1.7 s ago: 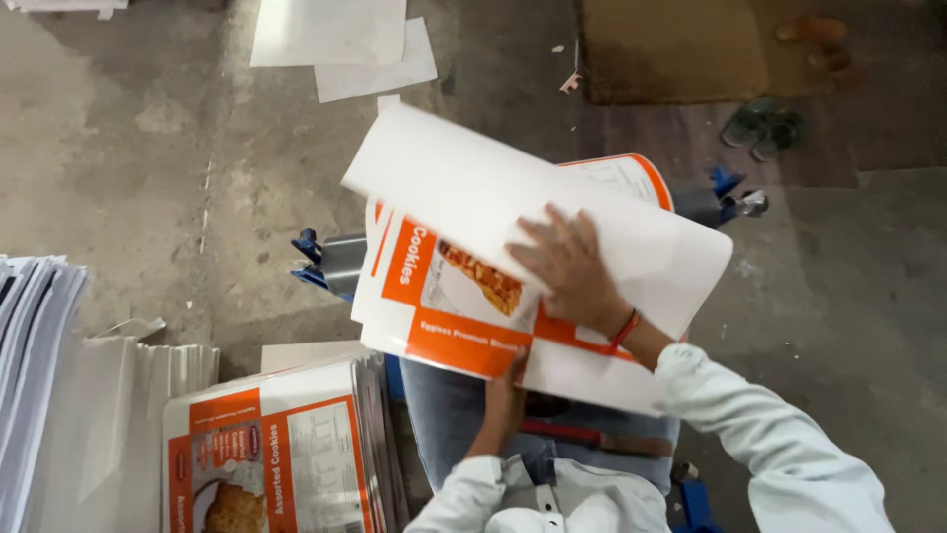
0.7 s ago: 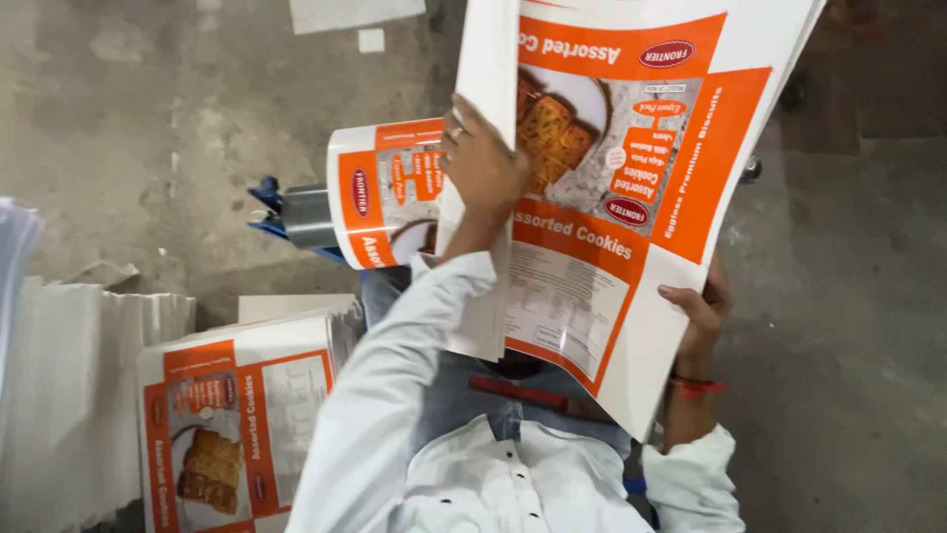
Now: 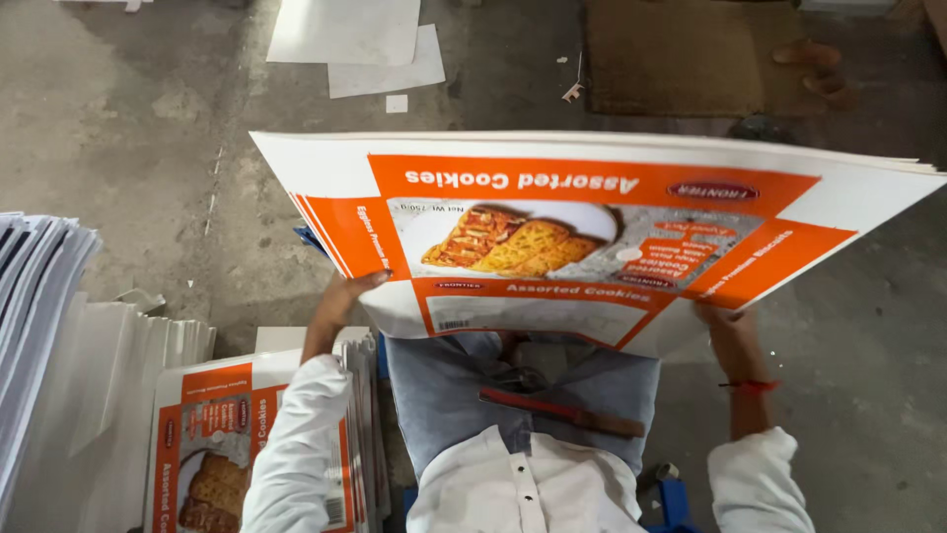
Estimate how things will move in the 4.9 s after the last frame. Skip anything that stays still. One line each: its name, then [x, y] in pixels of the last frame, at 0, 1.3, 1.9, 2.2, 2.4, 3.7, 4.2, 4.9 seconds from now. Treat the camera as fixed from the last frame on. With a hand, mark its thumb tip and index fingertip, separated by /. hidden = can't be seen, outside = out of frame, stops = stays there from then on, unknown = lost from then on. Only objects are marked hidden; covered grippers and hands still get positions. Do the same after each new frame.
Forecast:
bunch of printed cookie-box sheets: [555, 266] [230, 278] [210, 448] [218, 440] [227, 430] [358, 266] stops
roll of printed cookie-box sheets: [473, 194] [473, 194] [473, 194] [473, 194] [473, 194] [529, 175] [529, 173] [520, 174]
long red knife with wooden handle: [562, 412] [562, 412] [562, 412] [562, 412] [562, 412] [631, 276] [670, 195] [599, 203]
left hand: [384, 270]/[382, 253] [326, 390]/[311, 395] [303, 492]/[297, 508] [302, 508]/[297, 520] [315, 495]/[311, 510] [483, 210]/[474, 184] [504, 134]/[489, 127] [471, 149]/[474, 130]
right hand: [700, 305]/[700, 285] [507, 255]/[510, 234] [420, 296]/[411, 289] [537, 304]/[531, 291] [561, 338]/[557, 322] [632, 303]/[611, 307] [647, 207]/[649, 209] [580, 223]/[581, 225]

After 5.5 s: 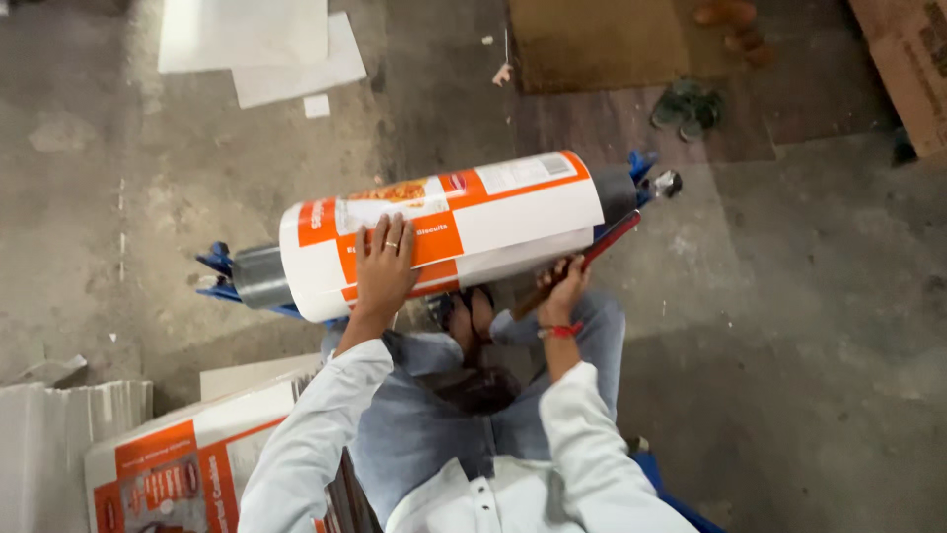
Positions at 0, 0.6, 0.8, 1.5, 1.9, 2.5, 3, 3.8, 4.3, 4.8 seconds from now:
long red knife with wooden handle: [580, 264] [475, 325] [524, 280] [486, 279] [573, 243] [568, 256] [541, 276] [580, 240] [505, 270] [468, 304]
left hand: [413, 257]/[407, 215] [436, 275]/[423, 216] [394, 199]/[401, 167] [401, 219]/[401, 187] [407, 219]/[400, 183] [404, 190]/[403, 177] [418, 257]/[406, 215] [396, 217]/[386, 180] [389, 215]/[385, 183] [400, 255]/[397, 215]
right hand: [589, 243]/[573, 250] [464, 295]/[464, 303] [517, 266]/[516, 275] [476, 269]/[473, 279] [568, 221]/[561, 227] [560, 224]/[556, 238] [545, 235]/[540, 250] [573, 210]/[566, 221] [499, 251]/[495, 263] [471, 260]/[468, 272]

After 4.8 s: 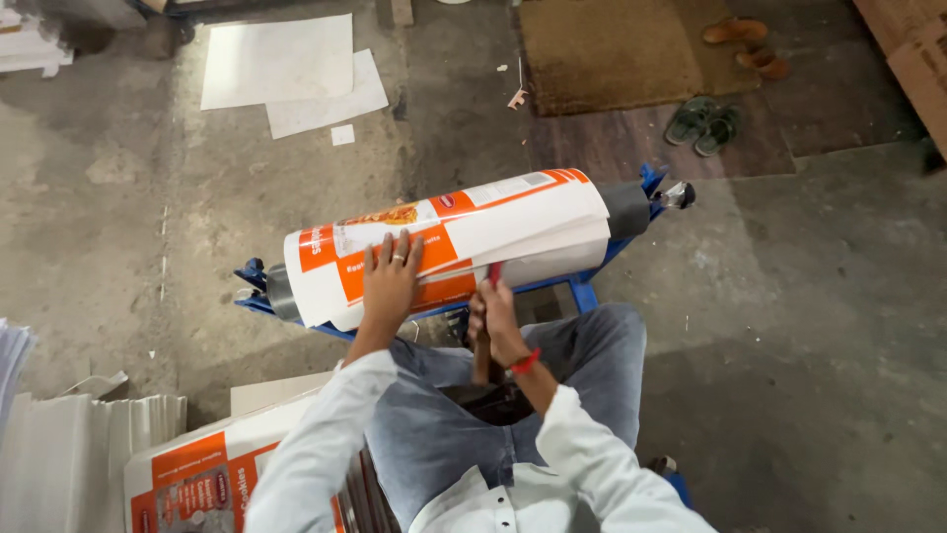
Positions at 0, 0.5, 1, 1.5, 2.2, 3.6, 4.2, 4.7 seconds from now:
long red knife with wooden handle: [487, 311] [550, 262] [491, 311] [570, 266] [499, 298] [507, 292] [539, 270] [507, 298]
left hand: [421, 267]/[418, 228] [424, 215]/[413, 205] [428, 251]/[423, 216] [433, 228]/[417, 196] [427, 226]/[421, 210] [418, 242]/[419, 216] [420, 214]/[416, 196] [420, 247]/[419, 219]
right hand: [489, 270]/[487, 281] [544, 240]/[542, 250] [486, 271]/[485, 282] [561, 249]/[557, 257] [486, 269]/[485, 281] [514, 253]/[508, 263] [533, 247]/[527, 257] [511, 255]/[506, 267]

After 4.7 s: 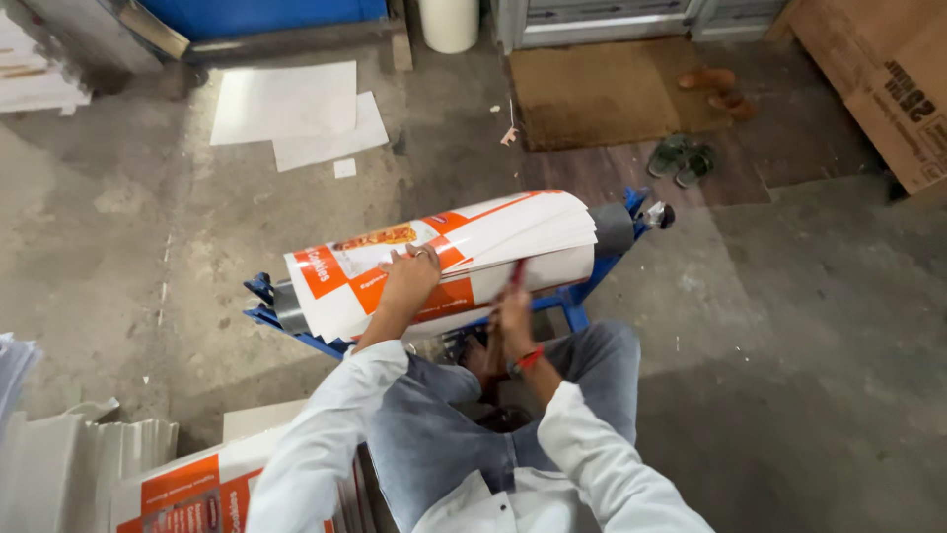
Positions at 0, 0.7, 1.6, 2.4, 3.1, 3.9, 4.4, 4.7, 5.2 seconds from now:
bunch of printed cookie-box sheets: hidden hidden hidden hidden hidden [445, 303] [450, 308] [510, 318] [521, 307]
roll of printed cookie-box sheets: [444, 266] [443, 270] [448, 271] [446, 274] [451, 294] hidden hidden hidden hidden
long red knife with wooden handle: [506, 308] [574, 264] [586, 287] [587, 274] [514, 336] [554, 459] stops
left hand: [422, 264]/[422, 237] [421, 250]/[423, 226] [418, 243]/[422, 236] [424, 245]/[426, 243] [432, 302]/[430, 272] [431, 361]/[432, 329] [429, 404]/[424, 372] [285, 372]/[308, 381] [293, 309]/[311, 305]
right hand: [509, 270]/[504, 281] [565, 243]/[558, 252] [581, 268]/[578, 279] [582, 258]/[575, 268] [498, 314]/[506, 327] [632, 322]/[602, 330] [570, 302]/[566, 285] [646, 354]/[647, 337] [650, 364]/[650, 342]

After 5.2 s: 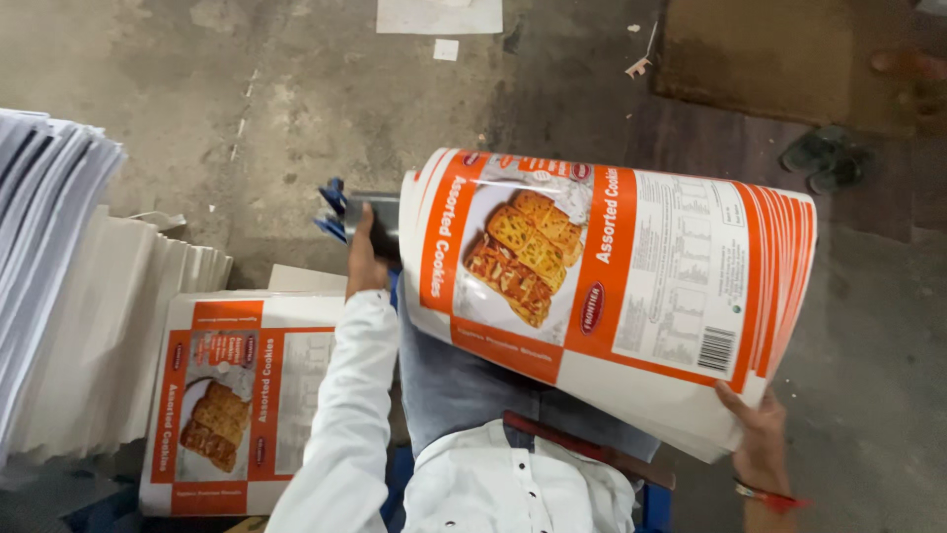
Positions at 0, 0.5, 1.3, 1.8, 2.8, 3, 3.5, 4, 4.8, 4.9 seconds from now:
bunch of printed cookie-box sheets: [599, 274] [591, 237] [578, 228] [552, 236] [535, 262] [532, 262] [558, 270] [570, 300] [608, 248] [632, 246]
left hand: [367, 198]/[384, 198] [377, 186]/[414, 199] [386, 253]/[405, 237] [432, 303]/[428, 290] [398, 267]/[409, 268] [372, 219]/[382, 224] [383, 159]/[392, 155] [412, 217]/[427, 178] [425, 216]/[397, 198] [438, 222]/[409, 210]
right hand: [721, 388]/[729, 364] [671, 356]/[672, 341] [634, 336]/[648, 308] [529, 445]/[521, 449] [719, 263]/[712, 273] [681, 247]/[706, 270] [718, 309]/[704, 294] [724, 292]/[721, 261] [893, 278]/outside outside

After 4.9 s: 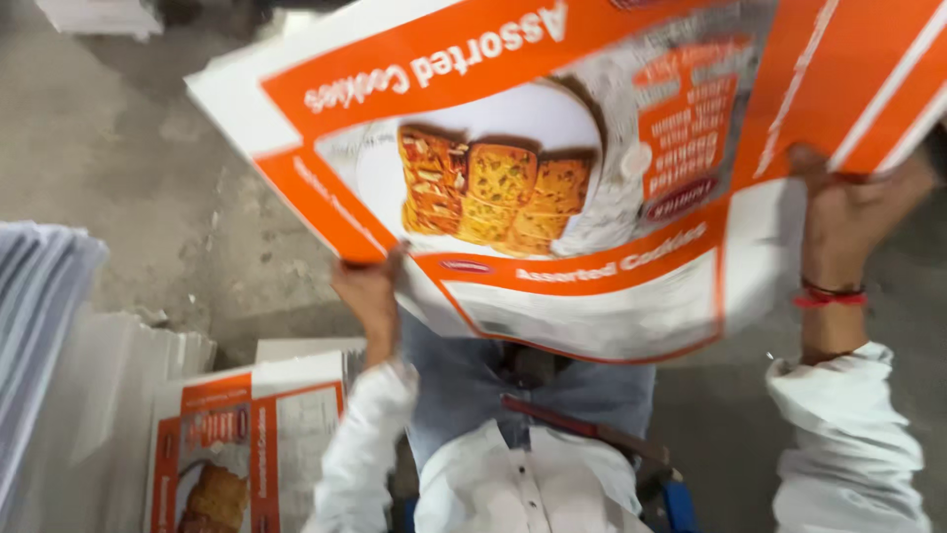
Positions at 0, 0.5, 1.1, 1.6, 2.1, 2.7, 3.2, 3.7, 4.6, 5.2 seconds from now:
bunch of printed cookie-box sheets: [570, 230] [593, 203] [547, 221] [602, 262] [563, 269] [562, 210] [579, 214] [530, 231] [552, 252] [323, 308]
left hand: [405, 246]/[378, 241] [504, 320]/[489, 303] [492, 275]/[487, 274] [532, 294]/[536, 292] [522, 333]/[513, 327] [507, 264]/[471, 241] [561, 177]/[512, 133] [399, 207]/[387, 195] [429, 310]/[411, 294] [334, 435]/[326, 442]
right hand: [815, 140]/[843, 131] [752, 44]/[793, 19] [678, 271]/[709, 195] [603, 342]/[575, 315] [569, 278]/[537, 243] [664, 172]/[666, 129] [626, 270]/[641, 246] [637, 291]/[651, 261] [646, 354]/[665, 347] [455, 257]/[463, 236]

